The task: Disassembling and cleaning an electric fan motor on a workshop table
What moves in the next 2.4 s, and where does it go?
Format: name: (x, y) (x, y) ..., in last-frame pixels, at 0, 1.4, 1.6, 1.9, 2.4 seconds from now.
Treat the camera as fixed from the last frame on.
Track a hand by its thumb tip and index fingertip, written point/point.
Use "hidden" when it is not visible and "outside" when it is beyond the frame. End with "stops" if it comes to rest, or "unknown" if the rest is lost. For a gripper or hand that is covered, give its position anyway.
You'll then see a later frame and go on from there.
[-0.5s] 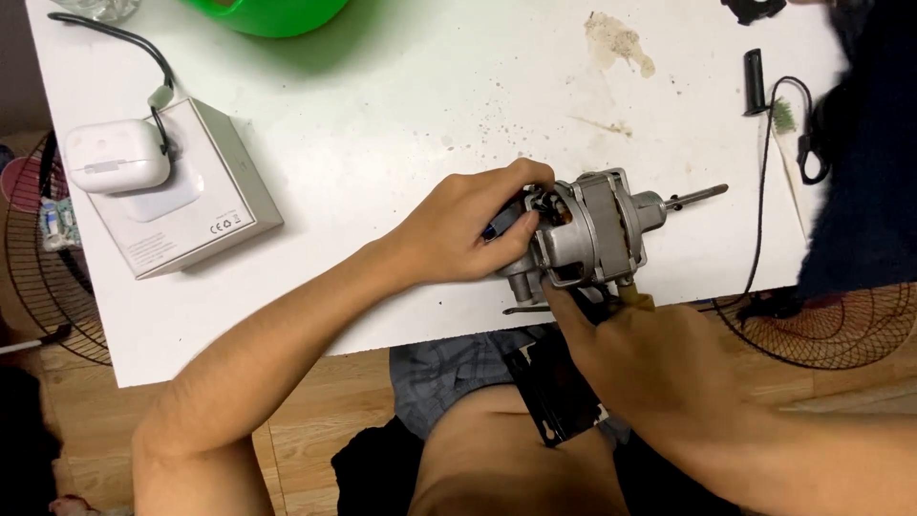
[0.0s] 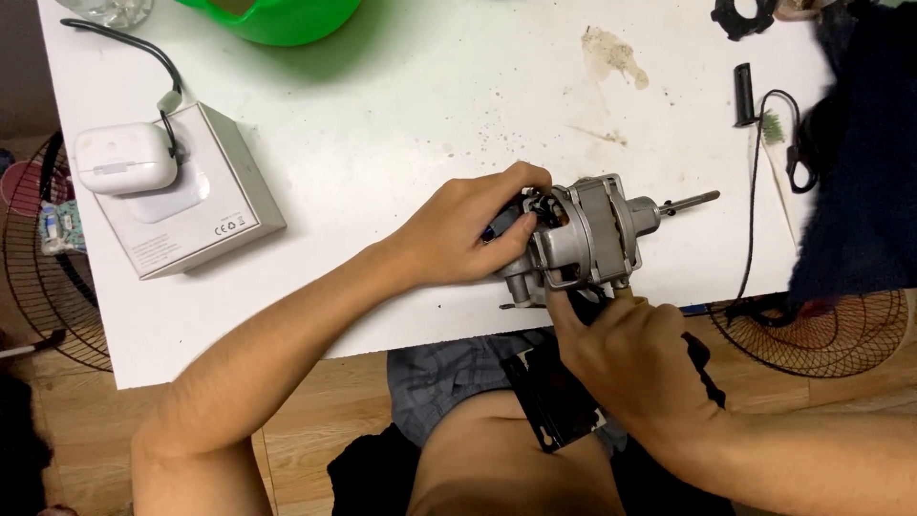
black cleaning cloth: (699, 361) (679, 361) (685, 366) (684, 358) (694, 357)
right hand: (610, 301)/(589, 316) (626, 346)/(555, 281) (626, 332)/(563, 283) (617, 316)/(564, 287) (622, 304)/(587, 290)

